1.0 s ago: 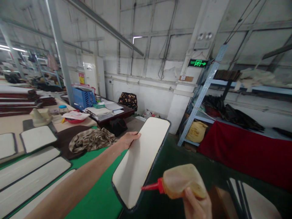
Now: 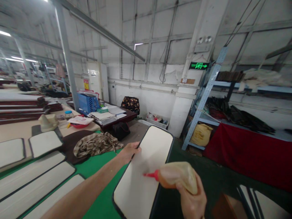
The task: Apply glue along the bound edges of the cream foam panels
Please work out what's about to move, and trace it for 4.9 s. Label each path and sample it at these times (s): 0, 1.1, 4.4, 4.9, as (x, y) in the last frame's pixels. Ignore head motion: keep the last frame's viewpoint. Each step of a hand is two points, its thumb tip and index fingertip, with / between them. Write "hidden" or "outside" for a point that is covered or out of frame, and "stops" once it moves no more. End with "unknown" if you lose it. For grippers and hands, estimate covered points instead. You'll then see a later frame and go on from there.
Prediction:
glue squeeze bottle with red nozzle: (176, 176) (182, 160) hidden hidden
cream foam panel with dark binding: (144, 173) (133, 186) hidden hidden
left hand: (145, 151)/(148, 146) (134, 160)/(136, 153) outside/(257, 208) (267, 211)/(258, 201)
right hand: (178, 176)/(189, 167) (181, 167)/(190, 159) unknown

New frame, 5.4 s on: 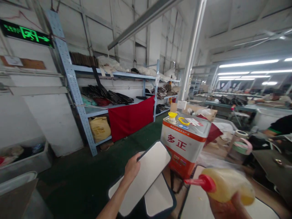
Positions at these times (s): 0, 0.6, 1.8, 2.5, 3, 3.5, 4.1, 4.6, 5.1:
glue squeeze bottle with red nozzle: (225, 185) (179, 146) outside outside outside outside outside outside outside
cream foam panel with dark binding: (142, 176) outside hidden hidden hidden hidden hidden hidden hidden
left hand: (138, 163)/(144, 157) (91, 212)/(99, 198) unknown
right hand: (232, 184)/(220, 172) (183, 147)/(178, 136) unknown

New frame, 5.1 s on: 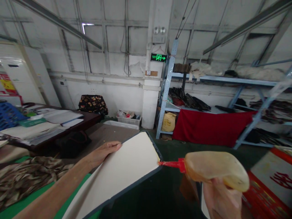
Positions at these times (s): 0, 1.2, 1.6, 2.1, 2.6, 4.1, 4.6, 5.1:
glue squeeze bottle with red nozzle: (214, 168) (188, 153) (185, 155) (190, 159) (193, 162) (193, 171) (168, 171) (149, 158)
cream foam panel with dark binding: (120, 173) (126, 178) (124, 178) (129, 177) (134, 171) (131, 149) (127, 143) (130, 141)
left hand: (122, 146)/(118, 152) (119, 153)/(120, 156) (121, 151)/(121, 154) (127, 146)/(126, 148) (133, 140)/(134, 141) (116, 140)/(120, 138) (112, 141)/(114, 138) (122, 147)/(121, 142)
right hand: (212, 172)/(219, 164) (189, 155)/(192, 152) (187, 156)/(188, 154) (191, 161)/(190, 158) (196, 166)/(196, 163) (187, 179)/(201, 169) (167, 172)/(181, 166) (153, 159)/(151, 156)

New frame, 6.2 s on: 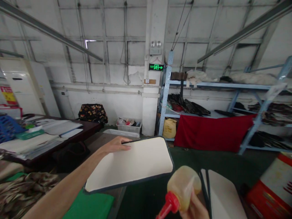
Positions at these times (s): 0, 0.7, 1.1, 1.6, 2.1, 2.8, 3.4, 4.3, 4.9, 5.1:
glue squeeze bottle with red nozzle: (182, 187) (202, 153) (209, 160) (214, 166) (217, 170) (212, 173) (209, 171) (196, 172) (190, 177) (189, 179)
cream foam panel with dark binding: (132, 163) (116, 174) (118, 176) (120, 175) (120, 172) (122, 177) (130, 178) (134, 180) (138, 172) (139, 168)
left hand: (129, 149)/(134, 141) (115, 154)/(125, 145) (116, 151)/(125, 146) (119, 157)/(127, 152) (118, 155)/(126, 151) (117, 160)/(126, 153) (125, 163)/(130, 156) (131, 158)/(132, 153) (133, 153)/(133, 149) (134, 151)/(133, 148)
right hand: (190, 182)/(184, 181) (203, 157)/(204, 152) (210, 164)/(212, 153) (213, 171)/(215, 159) (218, 175)/(218, 161) (213, 176)/(216, 170) (209, 173)/(212, 172) (198, 176)/(199, 172) (192, 181)/(195, 173) (190, 184)/(194, 175)

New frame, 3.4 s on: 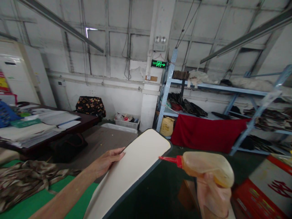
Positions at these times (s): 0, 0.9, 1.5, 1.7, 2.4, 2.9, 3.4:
glue squeeze bottle with red nozzle: (207, 167) (195, 168) (188, 172) (187, 174) (175, 185) (186, 148) (176, 171)
cream foam panel with dark binding: (130, 170) (134, 172) (137, 165) (138, 161) (134, 151) (140, 168) (138, 168)
left hand: (126, 155)/(130, 150) (132, 152)/(133, 147) (134, 147)/(133, 144) (134, 145)/(134, 143) (131, 139)/(128, 137) (135, 151)/(138, 148) (134, 153)/(136, 146)
right hand: (207, 168)/(210, 168) (196, 170)/(197, 168) (190, 175)/(193, 169) (188, 177)/(191, 170) (179, 187)/(180, 176) (186, 150)/(195, 144) (176, 175)/(185, 165)

